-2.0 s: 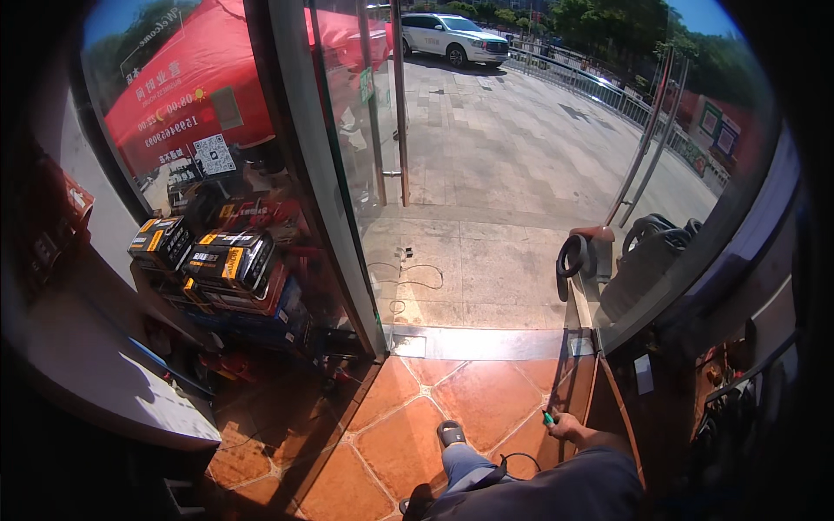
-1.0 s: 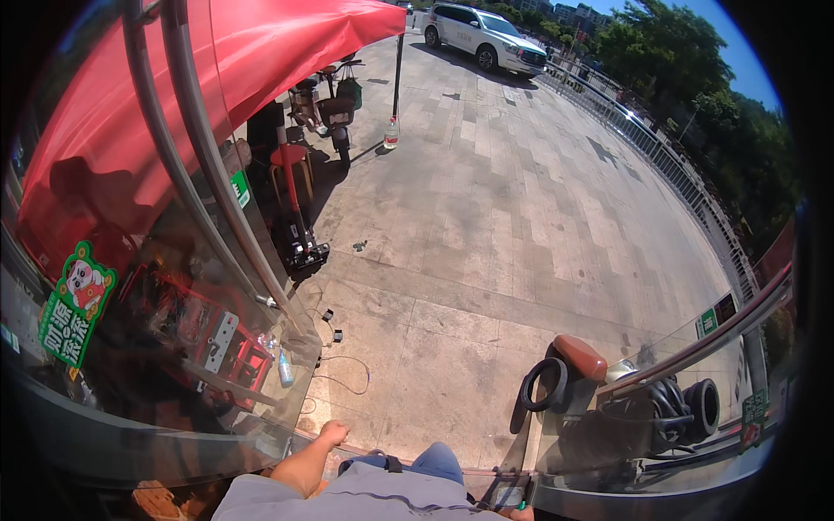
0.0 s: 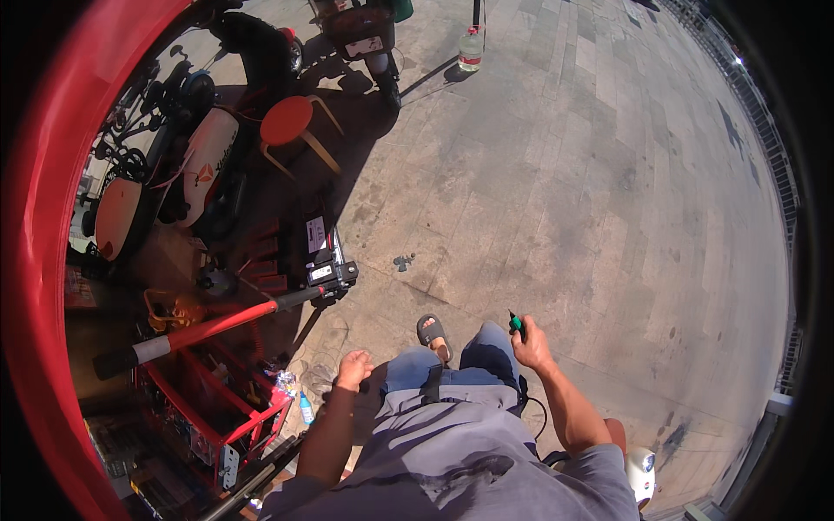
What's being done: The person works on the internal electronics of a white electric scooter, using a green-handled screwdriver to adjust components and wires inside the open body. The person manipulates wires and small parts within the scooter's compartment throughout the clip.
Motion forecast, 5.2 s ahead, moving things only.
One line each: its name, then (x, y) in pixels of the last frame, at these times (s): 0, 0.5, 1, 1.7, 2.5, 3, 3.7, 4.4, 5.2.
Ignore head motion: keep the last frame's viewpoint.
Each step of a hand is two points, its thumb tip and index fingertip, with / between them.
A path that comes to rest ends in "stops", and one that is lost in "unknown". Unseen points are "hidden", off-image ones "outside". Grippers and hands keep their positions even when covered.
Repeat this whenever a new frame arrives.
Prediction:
green-handled screwdriver: (516, 324) (530, 199) (371, 92) (290, 66) (288, 74) (253, 90) (241, 112) (259, 126) (266, 126)
left hand: (366, 353)/(367, 353) (391, 251)/(388, 253) (369, 218)/(346, 230) (245, 142)/(233, 149) (207, 147)/(208, 145) (210, 141)/(209, 143) (258, 151)/(253, 153) (255, 196)/(252, 208) (261, 189)/(259, 198)
right hand: (517, 332)/(517, 323) (532, 203)/(529, 200) (372, 95)/(367, 94) (290, 69)/(287, 69) (285, 75)/(291, 74) (253, 89)/(253, 92) (238, 115)/(240, 114) (254, 128)/(259, 129) (260, 128)/(266, 129)

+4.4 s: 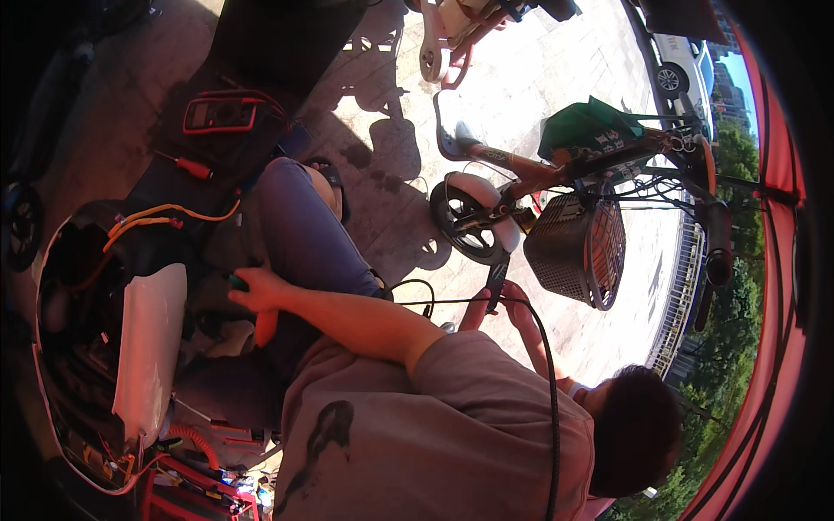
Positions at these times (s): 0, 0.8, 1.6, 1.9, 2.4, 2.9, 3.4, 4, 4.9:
green-handled screwdriver: (237, 281) (253, 287) (244, 298) (235, 278) (248, 277) (243, 274) (234, 218) (126, 234) (93, 250)
small white wire connector: (104, 337) (104, 337) (104, 337) (104, 337) (104, 337) (104, 337) (104, 337) (104, 337) (127, 333)
left hand: (256, 429)/(244, 430) (261, 417)/(251, 414) (282, 416)/(274, 412) (305, 408)/(299, 405) (248, 422)/(245, 422) (232, 403)/(228, 398) (244, 395)/(236, 387) (223, 410)/(214, 401) (131, 336)/(134, 339)
right hand: (230, 297)/(235, 287) (243, 299)/(252, 291) (242, 311)/(244, 306) (231, 291)/(232, 288) (243, 287)/(242, 283) (243, 284)/(228, 273) (226, 226)/(215, 169) (124, 243)/(112, 226) (83, 252)/(82, 231)

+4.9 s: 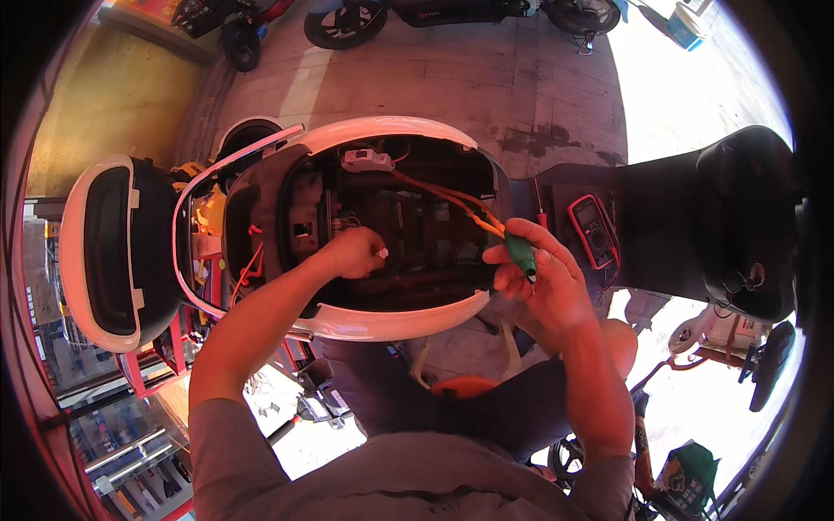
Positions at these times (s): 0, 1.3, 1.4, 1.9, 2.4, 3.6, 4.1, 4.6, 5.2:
green-handled screwdriver: (520, 253) (423, 253) (422, 257) (422, 258) (417, 253) (416, 247) (418, 250) stops
small white wire connector: (383, 253) (373, 275) (374, 276) (374, 272) (372, 269) (373, 267) stops
left hand: (384, 259)/(378, 259) (371, 284)/(376, 269) (370, 285)/(377, 270) (372, 278)/(378, 266) (360, 278)/(375, 263) (372, 272)/(373, 268) stops
right hand: (526, 253)/(512, 207) (400, 273)/(399, 255) (398, 279)/(398, 260) (396, 278)/(397, 259) (391, 270)/(390, 254) (389, 263)/(389, 251) (392, 269)/(392, 255) (397, 274)/(392, 260) (395, 276)/(389, 259)

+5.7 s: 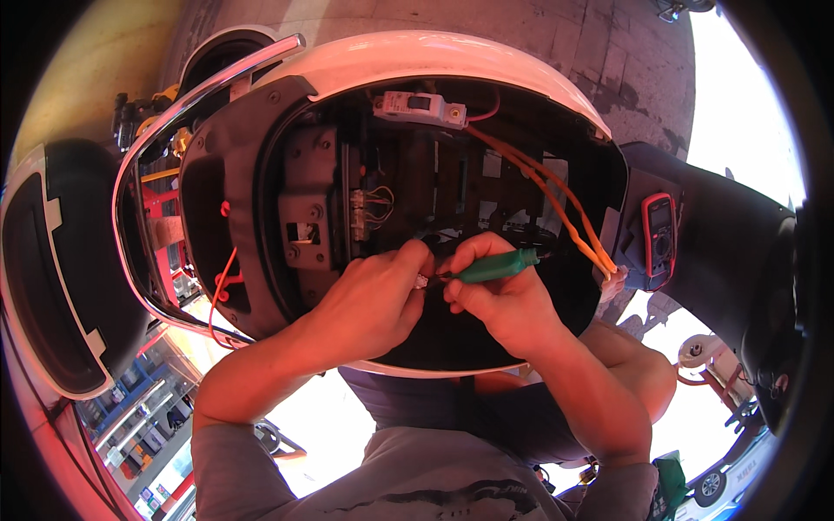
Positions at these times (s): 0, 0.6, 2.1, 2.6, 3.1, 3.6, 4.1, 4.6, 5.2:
green-handled screwdriver: (495, 267) (480, 259) (455, 249) (410, 225) (416, 229) (480, 240) (498, 248) (497, 248) (497, 260)
left hand: (415, 291)/(419, 269) (420, 292)/(424, 282) (405, 287)/(413, 282) (384, 254)/(388, 247) (392, 263)/(398, 255) (434, 288)/(436, 278) (439, 288)/(442, 276) (419, 291)/(430, 275) (407, 296)/(417, 280)
right hand: (449, 288)/(453, 266) (444, 291)/(442, 269) (427, 283)/(426, 264) (405, 268)/(395, 231) (411, 268)/(412, 229) (446, 278)/(442, 245) (460, 277)/(456, 256) (453, 282)/(451, 262) (448, 286)/(446, 266)

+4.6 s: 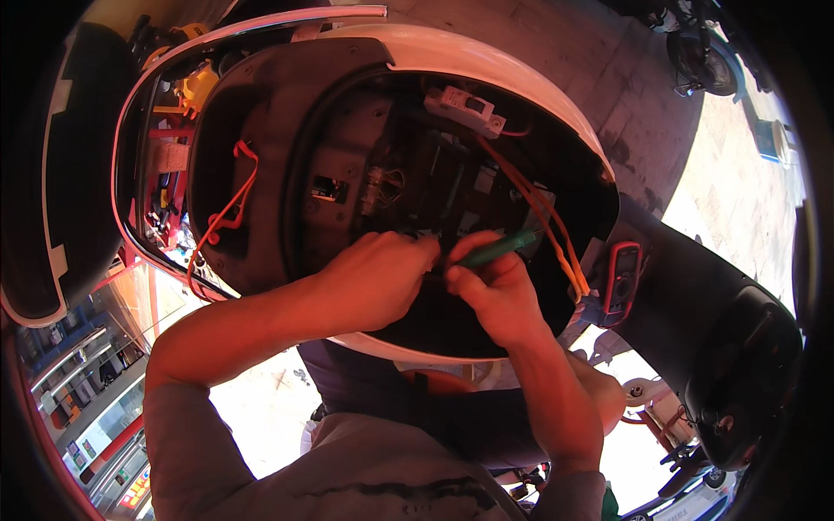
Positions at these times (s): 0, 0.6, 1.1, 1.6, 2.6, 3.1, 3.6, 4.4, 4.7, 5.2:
green-handled screwdriver: (495, 250) (491, 262) (489, 267) (488, 263) (481, 279) (479, 279) (472, 279) (470, 282) (466, 287) (469, 301)
left hand: (412, 277)/(423, 264) (400, 279)/(411, 266) (409, 282)/(409, 266) (412, 287)/(413, 266) (410, 284)/(407, 265) (409, 285)/(406, 264) (405, 286)/(405, 265) (403, 288)/(404, 266) stops
right hand: (447, 274)/(450, 254) (443, 276)/(444, 257) (442, 279)/(444, 263) (439, 280)/(440, 263) (434, 291)/(435, 273) (435, 291)/(431, 270) (427, 294)/(427, 275) stops

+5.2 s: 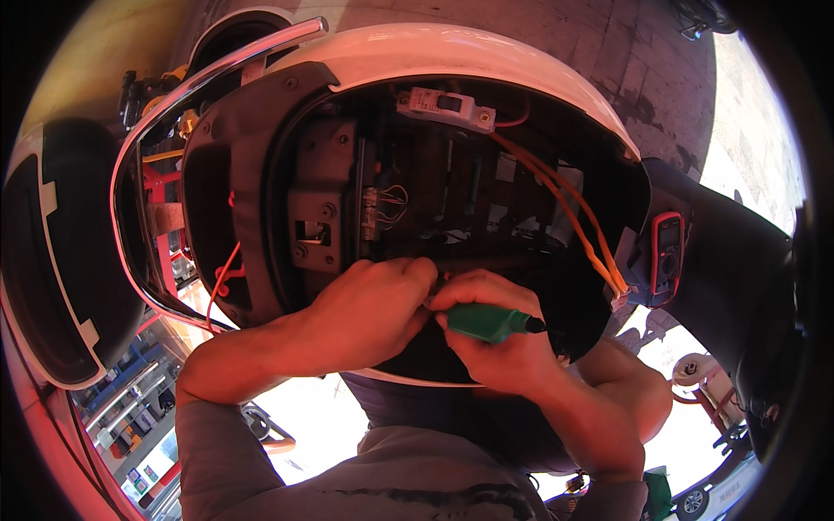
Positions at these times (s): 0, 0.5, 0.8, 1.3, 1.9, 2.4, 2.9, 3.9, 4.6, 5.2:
green-handled screwdriver: (487, 322) (489, 321) (488, 317) (490, 315) (495, 314) (492, 319) (488, 310) (502, 258) (464, 266) (470, 258)
left hand: (415, 315)/(417, 289) (418, 313)/(420, 291) (417, 314)/(419, 292) (418, 313)/(420, 293) (420, 313)/(421, 290) (419, 313)/(421, 291) (418, 315)/(420, 294) (430, 304)/(439, 294) (457, 286)/(449, 265) (465, 275)/(447, 256)
right hand: (444, 324)/(435, 303) (442, 322)/(443, 307) (443, 324)/(437, 301) (445, 320)/(439, 303) (444, 320)/(443, 303) (443, 320)/(442, 307) (445, 322)/(440, 304) (453, 289)/(469, 264) (431, 327)/(429, 297) (445, 320)/(450, 290)

